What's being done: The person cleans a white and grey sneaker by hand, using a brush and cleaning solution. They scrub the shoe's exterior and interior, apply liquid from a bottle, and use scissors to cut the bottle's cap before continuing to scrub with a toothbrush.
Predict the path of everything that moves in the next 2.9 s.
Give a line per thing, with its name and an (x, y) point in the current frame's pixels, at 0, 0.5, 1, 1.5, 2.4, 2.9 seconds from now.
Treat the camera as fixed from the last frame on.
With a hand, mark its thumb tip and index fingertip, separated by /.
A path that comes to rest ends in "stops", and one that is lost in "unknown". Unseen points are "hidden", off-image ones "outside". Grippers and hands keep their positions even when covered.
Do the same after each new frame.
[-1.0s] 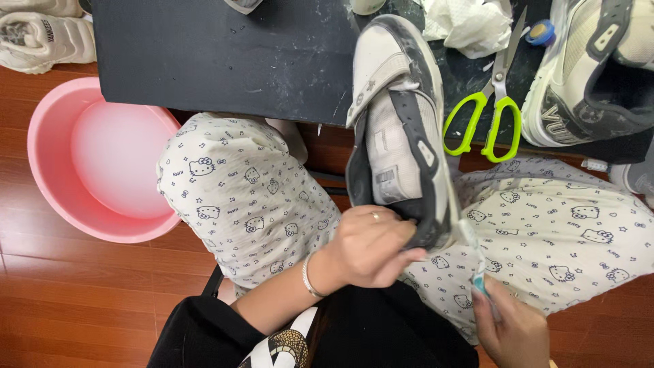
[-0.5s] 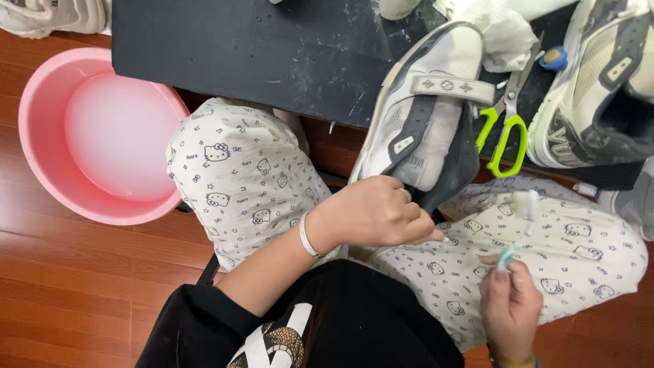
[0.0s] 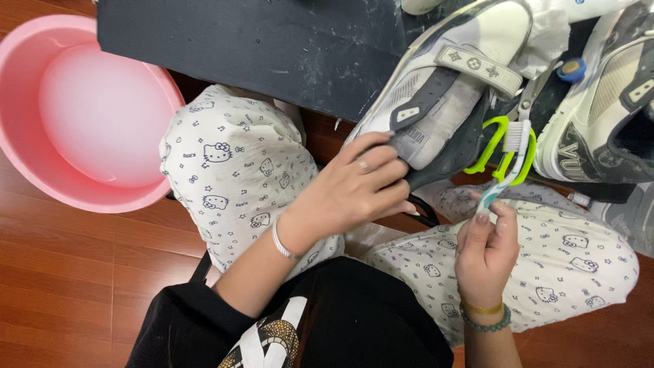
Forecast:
white and grey sneaker: (445, 102) (455, 110) (454, 115) stops
white and teal toothbrush: (506, 176) (562, 167) (499, 146) (477, 160) (500, 139) (466, 158)
left hand: (411, 211)/(399, 187) (424, 210)/(419, 200) (423, 210)/(431, 189) (420, 212)/(430, 191) (418, 214)/(411, 216) (421, 213)/(419, 208)
right hand: (481, 215)/(476, 200) (526, 196)/(513, 203) (503, 166)/(506, 163) (500, 184)/(502, 174) (492, 174)/(491, 171) (487, 178)/(493, 176)

